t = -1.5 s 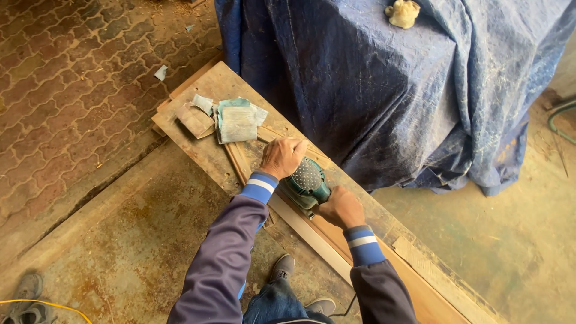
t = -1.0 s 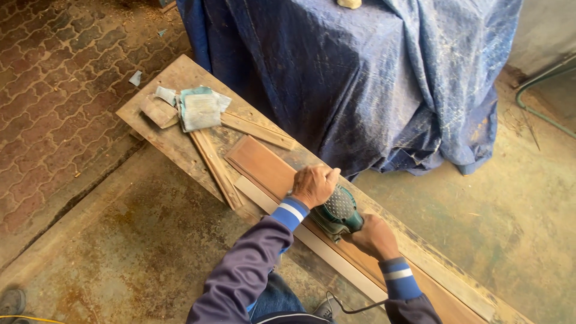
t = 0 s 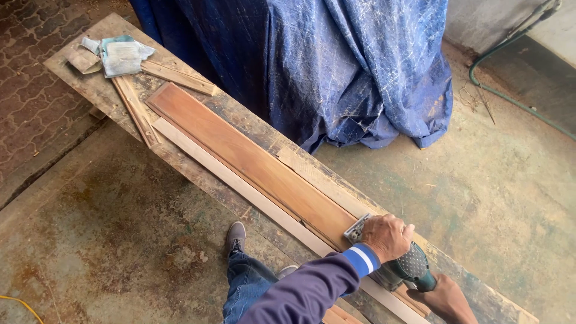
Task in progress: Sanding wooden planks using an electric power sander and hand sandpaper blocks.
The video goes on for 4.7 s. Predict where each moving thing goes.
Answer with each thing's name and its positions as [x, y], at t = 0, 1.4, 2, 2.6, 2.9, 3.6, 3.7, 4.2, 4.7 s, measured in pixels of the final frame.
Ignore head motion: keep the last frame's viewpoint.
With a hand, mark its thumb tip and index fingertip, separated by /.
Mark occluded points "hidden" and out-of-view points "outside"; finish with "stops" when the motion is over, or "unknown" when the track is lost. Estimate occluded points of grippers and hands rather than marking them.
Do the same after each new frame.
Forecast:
green electric power sander: [400, 261] [295, 198] [348, 223] [292, 177] [295, 186] [361, 221] [361, 220] [317, 189] [261, 157]
left hand: [410, 225]/[398, 230] [294, 161]/[289, 171] [348, 182]/[339, 193] [288, 138]/[281, 151] [290, 147]/[283, 160] [364, 180]/[356, 191] [363, 179]/[354, 190] [314, 146]/[309, 159] [253, 117]/[248, 132]
right hand: [410, 293]/[423, 290] [305, 221]/[312, 209] [358, 250]/[366, 245] [304, 202]/[311, 195] [308, 210]/[313, 204] [371, 250]/[384, 249] [370, 249]/[383, 247] [329, 212]/[338, 209] [274, 180]/[281, 175]

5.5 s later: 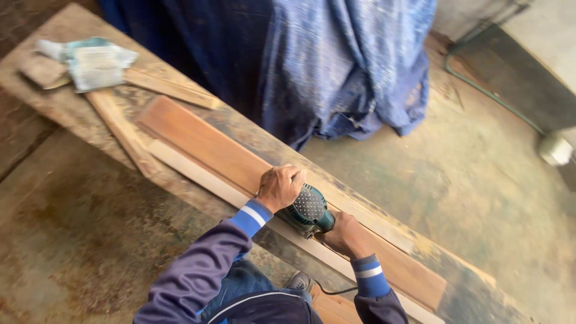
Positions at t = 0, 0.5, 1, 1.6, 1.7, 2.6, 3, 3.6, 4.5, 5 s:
green electric power sander: [305, 208] [408, 271] [478, 301] [435, 267] [428, 263] [471, 297] [444, 286] [421, 284] [470, 299] [436, 279]
left hand: [304, 171]/[298, 179] [429, 243]/[413, 245] [497, 278]/[485, 284] [444, 240]/[430, 247] [434, 235]/[420, 240] [486, 276]/[472, 283] [453, 259]/[440, 269] [427, 254]/[416, 263] [489, 278]/[472, 278] [447, 252]/[431, 254]
right hand: [316, 234]/[322, 224] [414, 296]/[419, 285] outside/[488, 318] [445, 290]/[450, 282] [438, 285]/[441, 275] [478, 320]/[482, 310] [451, 306]/[456, 299] [429, 304]/[434, 295] [476, 320]/[485, 314] [446, 299]/[452, 291]

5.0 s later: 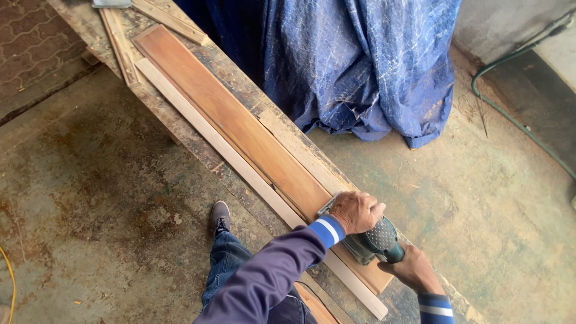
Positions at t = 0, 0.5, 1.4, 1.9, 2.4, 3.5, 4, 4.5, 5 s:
green electric power sander: [373, 238] [338, 205] [390, 257] [392, 267] [344, 217] [217, 92] [166, 38] [148, 21] [215, 82]
left hand: [383, 203]/[370, 208] [344, 165]/[336, 173] [406, 219]/[392, 227] [409, 237]/[398, 239] [358, 190]/[342, 187] [220, 55]/[217, 58] outside/[173, 12] outside [228, 47]/[221, 57]
right hand: [382, 265]/[392, 261] [349, 231]/[355, 225] [394, 287]/[404, 286] [393, 299]/[403, 294] [348, 245]/[358, 241] [219, 113]/[233, 116] [167, 58]/[186, 60] [155, 49]/[172, 53] [209, 104]/[225, 112]

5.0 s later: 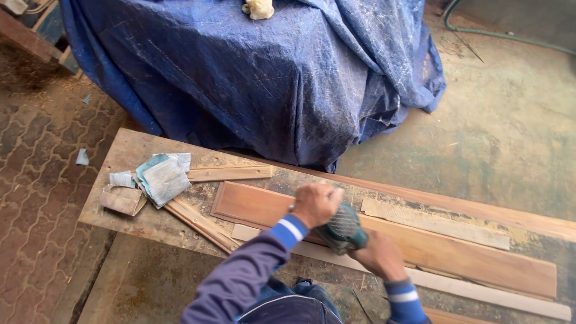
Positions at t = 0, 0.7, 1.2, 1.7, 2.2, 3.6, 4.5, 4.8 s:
green electric power sander: [338, 226] [406, 244] [322, 227] [232, 207] [312, 228] [330, 220] [245, 197] [234, 199]
left hand: [337, 190]/[330, 200] [408, 211]/[399, 215] [310, 191]/[305, 202] [214, 172]/[214, 186] [290, 197]/[287, 214] [308, 188]/[307, 204] [223, 167]/[226, 175] [219, 170]/[220, 177]
right hand: [346, 249]/[356, 241] [416, 272]/[420, 261] [336, 249]/[345, 238] [245, 229]/[256, 210] [333, 248]/[339, 235] [351, 242]/[359, 230] [269, 212]/[273, 197] [266, 219]/[267, 210]

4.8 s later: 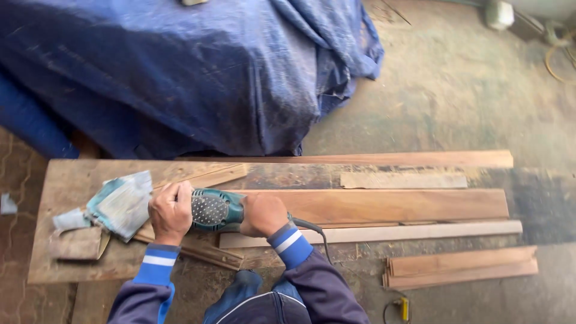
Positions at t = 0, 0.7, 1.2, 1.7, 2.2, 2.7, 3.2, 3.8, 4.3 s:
green electric power sander: [212, 210] [372, 213] [440, 212] [384, 218] [348, 217] [445, 216] [492, 202] [431, 194] [363, 197]
left hand: [187, 183]/[190, 190] [365, 178]/[361, 185] [439, 183]/[433, 189] [385, 193]/[375, 199] [347, 189]/[338, 198] [453, 189]/[440, 196] [515, 183]/[498, 187] [435, 168]/[424, 174] [355, 169]/[347, 181]
right hand: [250, 220]/[249, 211] [383, 229]/[391, 222] [450, 232]/[453, 222] [399, 237]/[397, 222] [372, 229]/[367, 220] [453, 234]/[451, 220] [501, 221]/[493, 206] [446, 205]/[444, 193] [381, 209]/[380, 196]

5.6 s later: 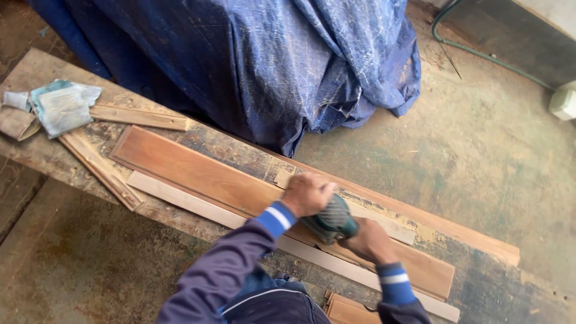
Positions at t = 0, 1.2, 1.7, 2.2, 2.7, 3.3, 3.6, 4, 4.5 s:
green electric power sander: [328, 219] [424, 276] [374, 238] [311, 211] [351, 236] [474, 291] [465, 281] [392, 254] [397, 255]
left hand: [327, 183]/[320, 194] [439, 252]/[427, 254] [377, 203]/[366, 216] [312, 180]/[307, 183] [357, 206]/[347, 210] [501, 283]/[477, 272] [493, 284]/[467, 267] [391, 220]/[378, 235] [388, 221]/[381, 238]
right hand: [341, 242]/[348, 233] [427, 303]/[432, 292] [385, 264]/[392, 258] [325, 234]/[329, 226] [359, 257]/[367, 251] [474, 315]/[476, 302] [472, 306]/[473, 290] [406, 275]/[409, 260] [411, 275]/[412, 259]

